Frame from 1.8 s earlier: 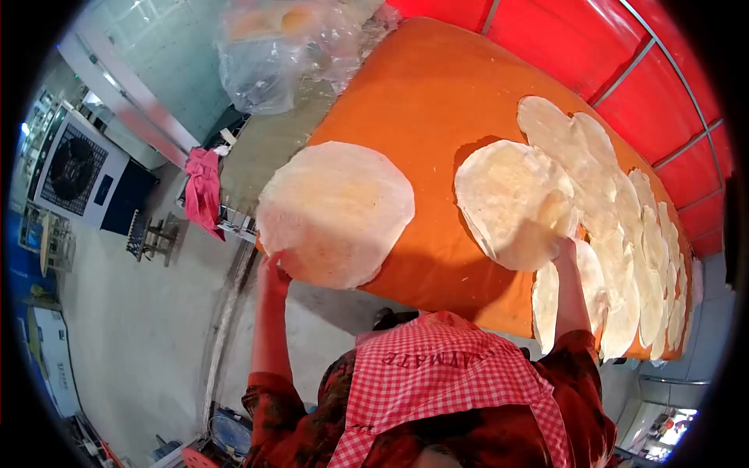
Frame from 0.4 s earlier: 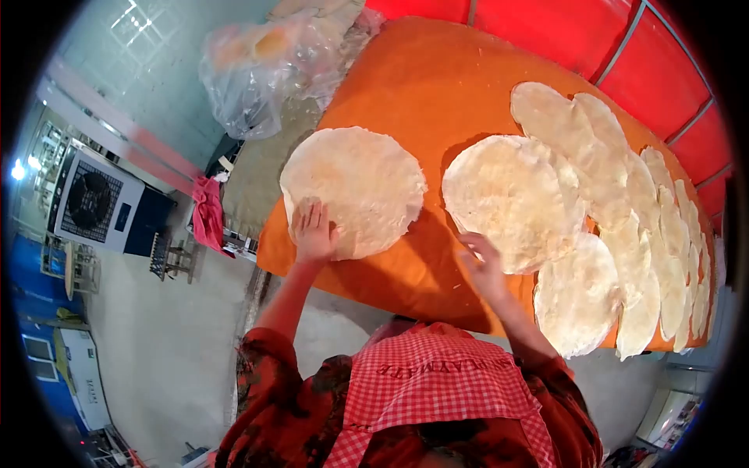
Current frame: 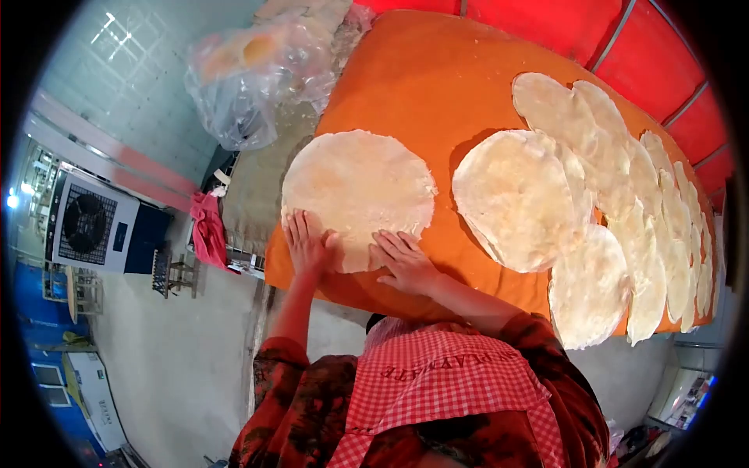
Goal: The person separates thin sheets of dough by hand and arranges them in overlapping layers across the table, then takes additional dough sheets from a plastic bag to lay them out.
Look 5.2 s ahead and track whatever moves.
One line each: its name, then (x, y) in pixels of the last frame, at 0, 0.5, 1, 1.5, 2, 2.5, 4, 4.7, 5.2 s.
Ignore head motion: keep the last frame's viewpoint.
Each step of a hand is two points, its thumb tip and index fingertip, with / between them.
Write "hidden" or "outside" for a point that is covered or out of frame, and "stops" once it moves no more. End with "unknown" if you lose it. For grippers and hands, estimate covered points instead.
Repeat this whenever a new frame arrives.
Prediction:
thin round dough sheet: (358, 199) (358, 199) (356, 204) (357, 202) (351, 200) (315, 219) stops
thin round dough sheet: hidden hidden hidden hidden hidden hidden (405, 125) (362, 106) (362, 106)
thin round dough sheet: (515, 200) (515, 200) (515, 200) (515, 200) (515, 200) (515, 200) (530, 149) (415, 107) (383, 154)
left hand: (333, 231)/(304, 210) (317, 220)/(289, 202) (285, 218)/(285, 213) (285, 215)/(282, 202) (277, 216)/(276, 203) (286, 227)/(279, 214) (354, 105)/(357, 100) (294, 111)/(290, 104) (354, 191)/(355, 183)
right hand: (382, 276)/(376, 243) (381, 279)/(371, 248) (436, 191)/(440, 194) (424, 184)/(431, 187) (440, 166)/(440, 162) (564, 254)/(561, 253) (581, 161)/(585, 159) (433, 133)/(418, 113) (374, 220)/(371, 213)

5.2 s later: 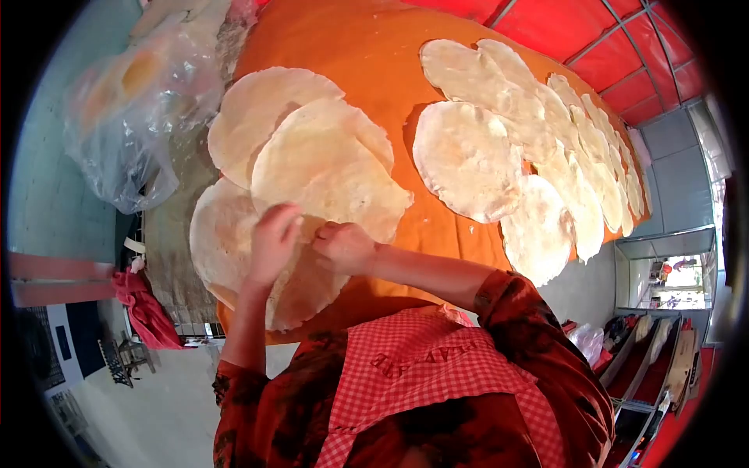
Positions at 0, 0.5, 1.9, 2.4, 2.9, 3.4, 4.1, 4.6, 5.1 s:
thin round dough sheet: (328, 175) (329, 170) (320, 140) stops
thin round dough sheet: hidden hidden hidden hidden (448, 220) (389, 195) (353, 238) (388, 247) (328, 187)
thin round dough sheet: (465, 160) (465, 160) (496, 162) (501, 213) (505, 233) (512, 205) (535, 200) (514, 195) (486, 172)
left hand: (298, 223)/(296, 214) (304, 247)/(306, 243) (339, 268)/(345, 252) (415, 220)/(427, 216) (443, 231)/(445, 223) (361, 199)/(360, 195) (289, 278)/(288, 276) (368, 280)/(363, 272) (365, 274)/(356, 257)
right hand: (328, 247)/(323, 241) (388, 108)/(387, 108) (464, 210)/(463, 199) (484, 260)/(466, 255) (464, 223)/(456, 223) (539, 195)/(534, 187) (579, 153)/(571, 145) (420, 241)/(417, 216) (511, 138)/(502, 136)

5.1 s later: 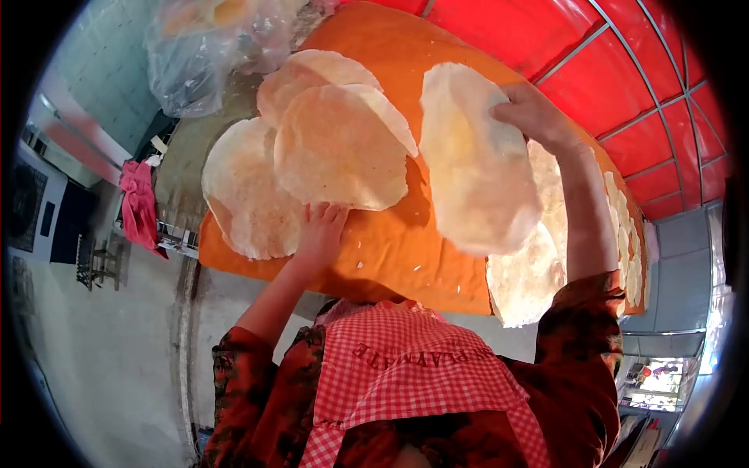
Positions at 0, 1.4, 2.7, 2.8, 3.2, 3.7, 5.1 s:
thin round dough sheet: (342, 149) (356, 197) (353, 202) stops
thin round dough sheet: (476, 160) (508, 200) (233, 135) (239, 187) (238, 193) (248, 191) (239, 179)
thin round dough sheet: (524, 275) (524, 275) (524, 275) (524, 275) (524, 275) (524, 275) (549, 272)
left hand: (345, 230)/(343, 211) (350, 242)/(357, 220) (220, 225)/(217, 214) (201, 225)/(205, 212) (180, 221)/(195, 207) (191, 234)/(194, 226) (507, 289)/(496, 282)
right hand: (494, 114)/(489, 116) (380, 277)/(374, 275) (329, 187)/(316, 183) (322, 194)/(311, 192) (315, 180)/(303, 177) (312, 183)/(315, 168) (526, 290)/(525, 290)

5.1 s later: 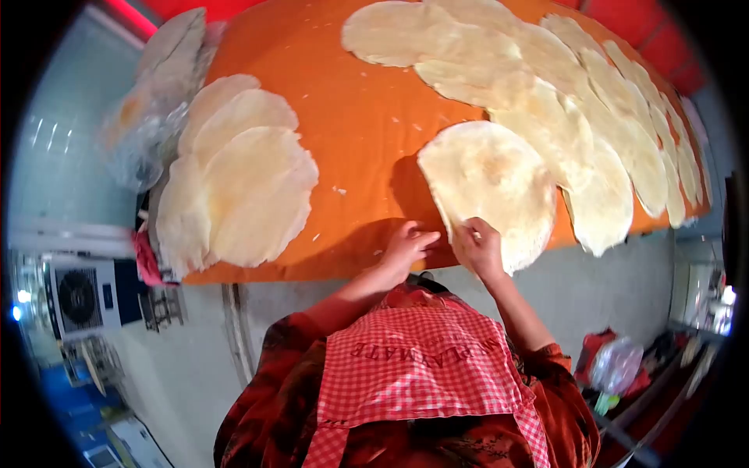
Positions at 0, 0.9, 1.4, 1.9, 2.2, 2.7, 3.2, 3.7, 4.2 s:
thin round dough sheet: hidden (327, 142) (324, 155) (303, 153) (310, 152) stops
thin round dough sheet: (489, 193) (396, 120) (415, 24) (232, 88) stops
thin round dough sheet: (392, 33) (392, 33) (392, 33) (392, 33) (392, 33) (381, 21) (355, 58) (367, 55) (355, 49)
left hand: (433, 234)/(426, 226) (275, 133)/(281, 130) (252, 157)/(251, 158) (239, 171)/(232, 162) (237, 169)/(234, 162) (281, 84)/(291, 84) (304, 75)/(311, 70) (327, 67)/(329, 63) (316, 58)/(319, 55)
right hand: (463, 229)/(462, 228) (428, 105)/(426, 104) outside (240, 113)/(232, 112) (290, 76)/(281, 64) (360, 34)/(357, 28) (316, 76)/(328, 62) (316, 52)/(332, 53) (311, 44)/(328, 43)

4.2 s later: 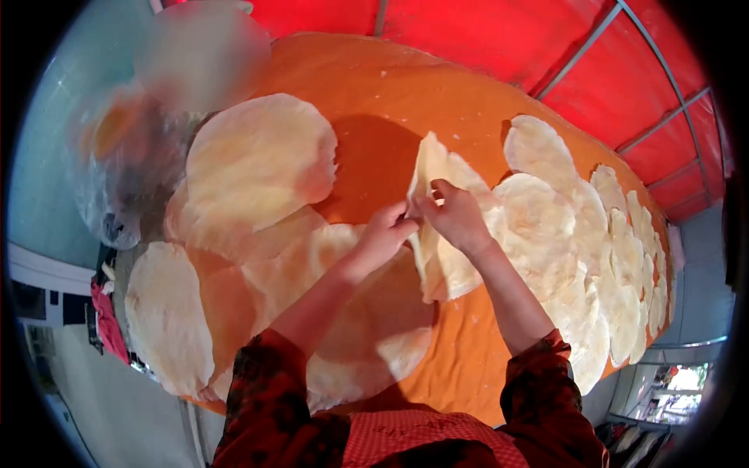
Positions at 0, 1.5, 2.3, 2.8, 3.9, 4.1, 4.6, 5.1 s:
thin round dough sheet: (424, 216) (336, 194) stops
thin round dough sheet: (459, 220) (518, 110) (407, 127) stops
thin round dough sheet: hidden hidden hidden hidden hidden hidden (477, 362) (396, 383)
thin round dough sheet: (532, 228) (532, 228) (532, 228) (537, 239) (521, 373) (520, 377) (518, 371) (531, 351)
left hand: (416, 224)/(420, 219) (261, 175)/(253, 161) (259, 339)/(244, 323) (308, 387)/(300, 374) (481, 386)/(495, 372) (483, 390)/(497, 377) (480, 400)/(478, 382) (346, 411)/(348, 388)
right hand: (419, 200)/(433, 199) (535, 76)/(530, 73) (408, 169)/(405, 156) (505, 276)/(516, 262) (493, 425)/(508, 395) (493, 420)/(504, 394) (501, 408)/(504, 405) (588, 359)/(584, 355)

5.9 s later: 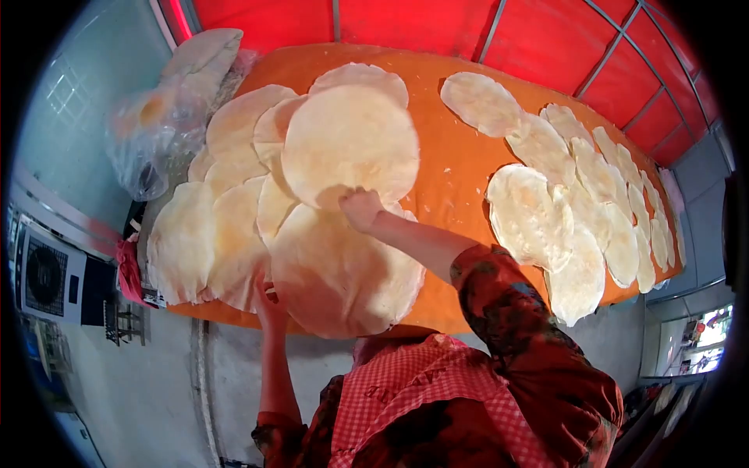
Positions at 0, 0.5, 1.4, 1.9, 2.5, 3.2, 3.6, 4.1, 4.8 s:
thin round dough sheet: (345, 267) (366, 262) stops
thin round dough sheet: hidden hidden hidden hidden hidden (515, 215) (428, 214) (409, 219) (389, 191)
thin round dough sheet: (529, 216) (529, 216) (552, 223) (548, 247) (543, 239) (554, 220) (526, 227) (528, 212) (465, 210)
left hand: (281, 291)/(264, 273) (296, 299)/(284, 281) (435, 298)/(428, 291) (500, 234)/(507, 232) (504, 235)/(508, 235) (502, 212)/(502, 207) (378, 203)/(376, 198) (348, 227)/(343, 196) (411, 218)/(423, 212)
right hand: (352, 207)/(350, 200) (396, 203)/(390, 197) (540, 263)/(536, 247) (540, 296)/(535, 282) (511, 249)/(514, 238) (573, 227)/(569, 226) (566, 235)/(563, 233) (578, 196)/(575, 197) (438, 239)/(436, 223)

